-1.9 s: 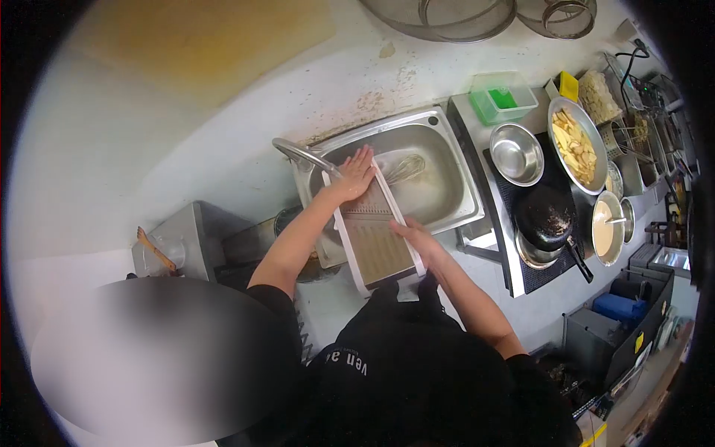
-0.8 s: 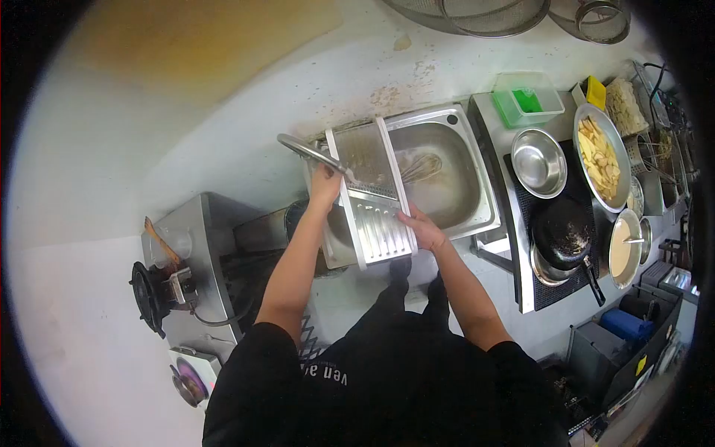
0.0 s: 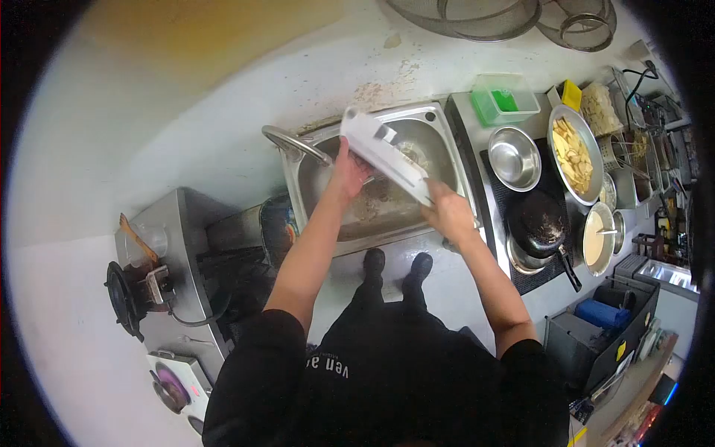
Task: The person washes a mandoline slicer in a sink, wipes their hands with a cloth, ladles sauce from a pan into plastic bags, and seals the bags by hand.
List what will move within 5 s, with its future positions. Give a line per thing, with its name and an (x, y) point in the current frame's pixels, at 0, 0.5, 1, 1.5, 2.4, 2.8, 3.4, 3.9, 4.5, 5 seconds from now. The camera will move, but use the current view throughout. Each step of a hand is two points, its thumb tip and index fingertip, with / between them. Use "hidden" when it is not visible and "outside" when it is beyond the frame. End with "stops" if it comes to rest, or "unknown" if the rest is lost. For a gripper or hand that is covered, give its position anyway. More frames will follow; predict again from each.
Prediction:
white mandoline slicer: (388, 159) (382, 191) (348, 188) (311, 204) (387, 171) (431, 155) (461, 164) (492, 165) (533, 189) (546, 226)
small empty steel bowl: (514, 158) (514, 158) (514, 158) (514, 158) (514, 158) (514, 158) (514, 158) (514, 158) (497, 148) (540, 188)
left hand: (343, 137)/(369, 142) (295, 181)/(326, 187) (309, 208)/(311, 204) (299, 245)/(269, 216) (306, 219)/(314, 192) (313, 141)/(311, 139) (314, 151)/(307, 146) (441, 163)/(439, 163) (515, 186)/(514, 192) (538, 216)/(534, 217)
right hand: (425, 208)/(431, 180) (427, 218)/(407, 201) (396, 203)/(380, 188) (347, 199)/(352, 179) (414, 151)/(422, 143) (451, 145)/(467, 137) (490, 154)/(501, 146) (548, 140)/(538, 136) (526, 179)/(526, 165) (581, 237)/(579, 232)

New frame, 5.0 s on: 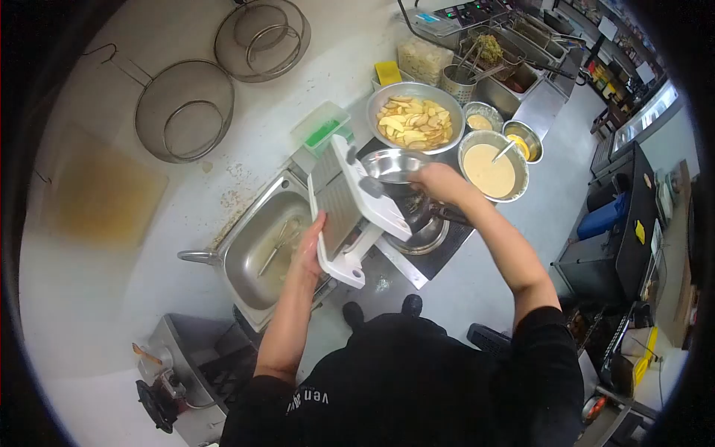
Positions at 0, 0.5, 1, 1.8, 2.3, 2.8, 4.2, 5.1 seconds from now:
white mandoline slicer: (351, 209) (396, 198) (402, 196) (396, 195) (397, 196) (404, 191) stops
small empty steel bowl: (395, 172) (481, 185) (505, 194) (495, 215) (491, 206) (452, 191) (312, 163) (313, 165)
left hand: (322, 211)/(340, 211) (377, 192)/(390, 199) (395, 190)/(401, 200) (396, 195)/(400, 207) (394, 200)/(398, 211) (362, 221)/(361, 225) (288, 223)/(297, 221) (358, 265)/(358, 267)
right hand: (418, 187)/(415, 184) (512, 216)/(502, 212) (538, 232)/(528, 227) (526, 251)/(516, 246) (524, 245)/(517, 238) (492, 230)/(482, 220) (316, 188)/(317, 189) (446, 356)/(456, 336)

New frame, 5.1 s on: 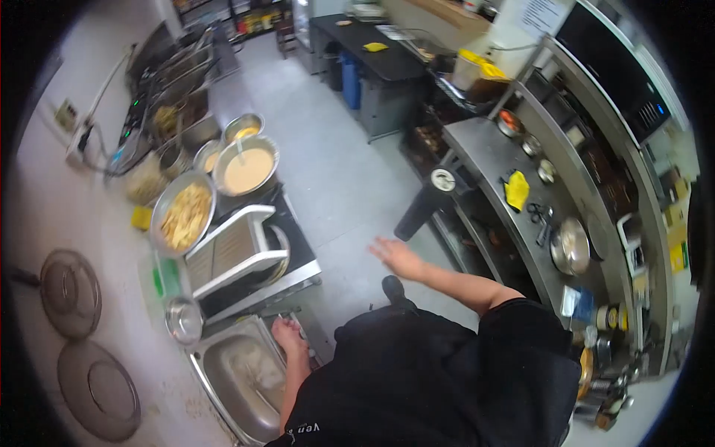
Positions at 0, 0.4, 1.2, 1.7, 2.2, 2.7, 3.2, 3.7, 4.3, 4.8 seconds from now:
yellow and grey cloth: (515, 190) (515, 190) (505, 165) (526, 182) (518, 171) (536, 166) (515, 169) (517, 186) stops
small blue ladle: hidden hidden hidden (606, 335) (606, 335) (606, 335) (606, 335) (589, 368) (585, 371) (591, 365)
left hand: (280, 318)/(281, 318) (341, 237)/(340, 237) (516, 144)/(528, 149) (555, 165)/(552, 166) (533, 151)/(536, 160) (552, 141)/(560, 146) (531, 135)/(532, 141) (602, 283)/(606, 280) (588, 348)/(591, 341) (596, 343)/(601, 342)
right hand: (389, 260)/(369, 246) (500, 198)/(498, 196) (525, 162)/(532, 159) (551, 168)/(546, 164) (550, 165)/(534, 154) (550, 155)/(547, 151) (548, 185)/(549, 182) (593, 372)/(591, 377) (578, 381)/(580, 379) (582, 373)/(583, 372)

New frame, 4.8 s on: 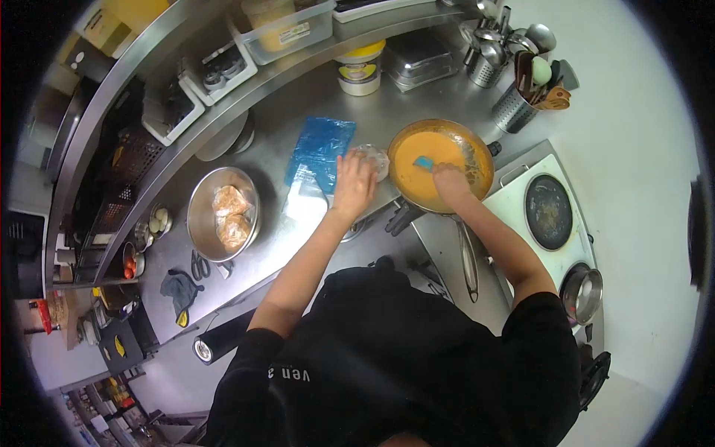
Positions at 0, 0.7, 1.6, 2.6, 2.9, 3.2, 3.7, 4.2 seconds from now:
small blue ladle: (426, 163) (424, 173) (419, 162) (421, 151) (390, 150) (368, 153) (399, 140) (429, 160)
left hand: (375, 176)/(375, 162) (356, 181)/(346, 169) (348, 169)/(346, 169) (352, 168)/(349, 157) (354, 169)/(350, 157) (354, 174)/(350, 158) (357, 171)/(348, 158) (369, 175)/(346, 158)
right hand: (438, 177)/(438, 172) (440, 178)/(436, 183) (433, 168)/(431, 173) (436, 156)/(437, 164) (412, 156)/(414, 159) (401, 170)/(394, 160) (418, 152)/(414, 155) (446, 172)/(446, 168)

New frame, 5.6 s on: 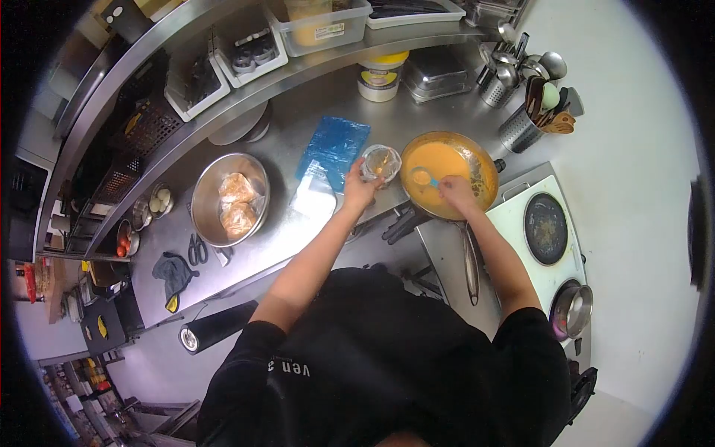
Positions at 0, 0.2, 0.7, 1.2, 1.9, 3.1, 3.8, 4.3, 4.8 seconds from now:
small blue ladle: (428, 179) (429, 176) (424, 180) (397, 150) (448, 157) (404, 151) (422, 176) (433, 192) (433, 192)
clear plastic bag: (381, 162) (381, 162) (381, 162) (381, 164) (381, 163) (377, 161) (378, 152) (370, 145) (335, 142)
left hand: (382, 181)/(361, 159) (381, 181)/(360, 160) (381, 179)/(362, 159) (373, 177)/(363, 157) (376, 177)/(363, 157) (368, 173)/(359, 156) (380, 128)/(383, 117) (357, 104)/(354, 95) (266, 105)/(265, 101)
right hand: (441, 186)/(439, 186) (439, 183)/(443, 182) (436, 188)/(433, 194) (417, 170)/(415, 160) (460, 169)/(460, 169) (425, 166)/(424, 160) (383, 155)/(395, 122) (397, 128)/(393, 114) (311, 96)/(323, 83)

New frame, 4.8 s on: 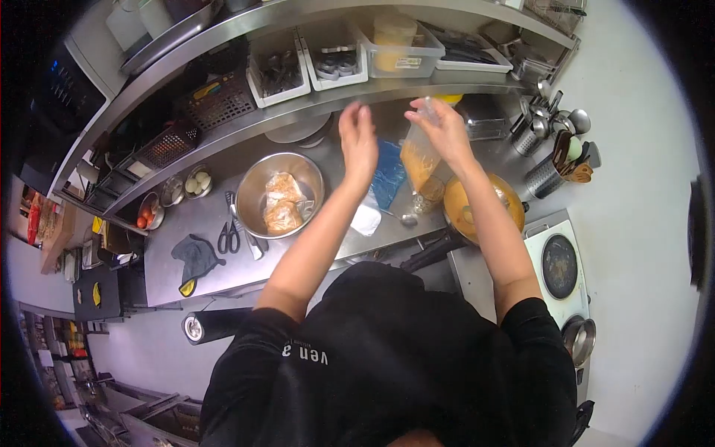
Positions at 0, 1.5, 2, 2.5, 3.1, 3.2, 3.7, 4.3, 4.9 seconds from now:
clear plastic bag: (421, 156) (336, 150) (338, 156) (314, 205) (312, 207) (315, 205) (326, 194) (326, 190) (300, 203)
left hand: (367, 110)/(360, 107) (373, 160)/(373, 152) (354, 149)/(350, 178) (335, 160)/(337, 146) (341, 170)/(351, 169) (336, 163)/(343, 173) (321, 183)/(328, 195) (332, 177)/(339, 178) (302, 206)/(302, 197)
right hand: (412, 114)/(419, 106) (291, 96)/(319, 97) (310, 56)/(344, 70) (307, 188)/(274, 151) (311, 158)/(304, 135) (320, 156)/(321, 135) (324, 136)/(326, 117) (315, 152)/(309, 134) (296, 156)/(296, 142)

